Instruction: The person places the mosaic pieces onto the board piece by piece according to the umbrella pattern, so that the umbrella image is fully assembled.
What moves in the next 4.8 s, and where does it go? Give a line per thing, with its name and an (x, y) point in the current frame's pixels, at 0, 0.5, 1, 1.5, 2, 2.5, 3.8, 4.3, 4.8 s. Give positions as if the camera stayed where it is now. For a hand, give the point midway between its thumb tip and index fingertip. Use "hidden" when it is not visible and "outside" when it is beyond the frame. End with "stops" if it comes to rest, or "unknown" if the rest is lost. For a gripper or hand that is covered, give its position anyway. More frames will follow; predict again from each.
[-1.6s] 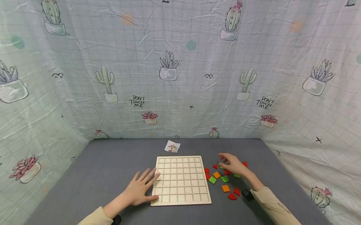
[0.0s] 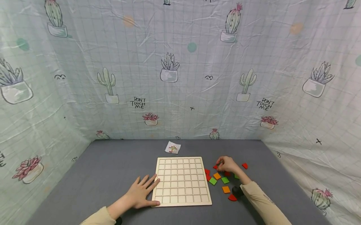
small red triangle tile: (215, 167) (215, 166) (215, 165) (212, 165) (202, 164) (191, 163) (180, 166) stops
right hand: (217, 169) (216, 168) (215, 167) (212, 166) (201, 166) (191, 164) (180, 168) stops

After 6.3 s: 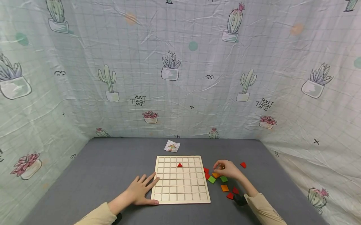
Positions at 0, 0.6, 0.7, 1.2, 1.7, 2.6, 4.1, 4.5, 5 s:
red quarter-circle tile: (226, 172) (226, 172) (226, 172) (226, 172) (225, 170) (225, 172) (206, 167) (196, 166) (181, 166)
right hand: (213, 171) (225, 175) (226, 175) (226, 174) (225, 173) (225, 174) (206, 168) (197, 167) (182, 168)

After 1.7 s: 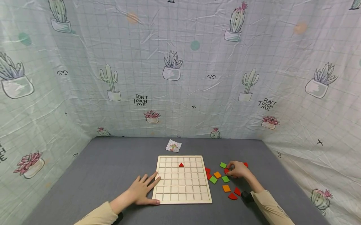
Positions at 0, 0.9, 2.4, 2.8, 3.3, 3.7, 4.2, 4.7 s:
red quarter-circle tile: (227, 171) (227, 172) (207, 167) (198, 166) (182, 166) (176, 167) stops
right hand: (226, 173) (227, 174) (208, 168) (198, 167) (183, 168) (177, 169) stops

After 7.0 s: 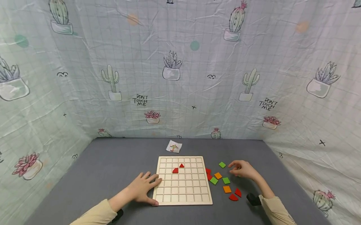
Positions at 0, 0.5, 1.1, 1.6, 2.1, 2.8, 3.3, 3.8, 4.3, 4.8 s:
green square tile: (238, 173) (238, 173) (238, 173) (238, 174) (238, 174) (236, 175) (227, 174) (216, 174) (203, 171) (190, 170)
right hand: (228, 170) (235, 173) (237, 174) (239, 176) (240, 177) (239, 177) (229, 176) (219, 176) (204, 173) (192, 172)

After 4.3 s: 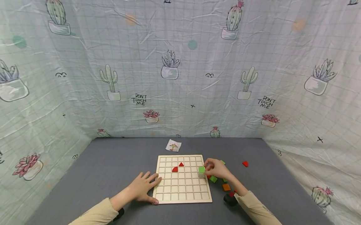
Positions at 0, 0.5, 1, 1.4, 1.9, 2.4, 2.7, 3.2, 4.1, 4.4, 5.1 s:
green square tile: (202, 169) (190, 169) (183, 168) stops
right hand: (203, 172) (191, 171) (184, 170) (183, 170) (182, 171) (182, 170) (185, 165) (198, 168) (229, 182) (236, 186) (238, 192)

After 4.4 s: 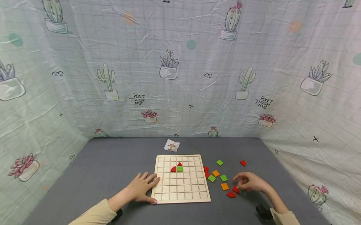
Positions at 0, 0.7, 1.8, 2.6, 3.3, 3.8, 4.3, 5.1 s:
red quarter-circle tile: (236, 190) (236, 189) (235, 185) (227, 178) (212, 171) (199, 169) (191, 168) (186, 169)
right hand: (235, 185) (236, 191) (234, 186) (226, 179) (211, 173) (198, 170) (189, 169) (185, 169)

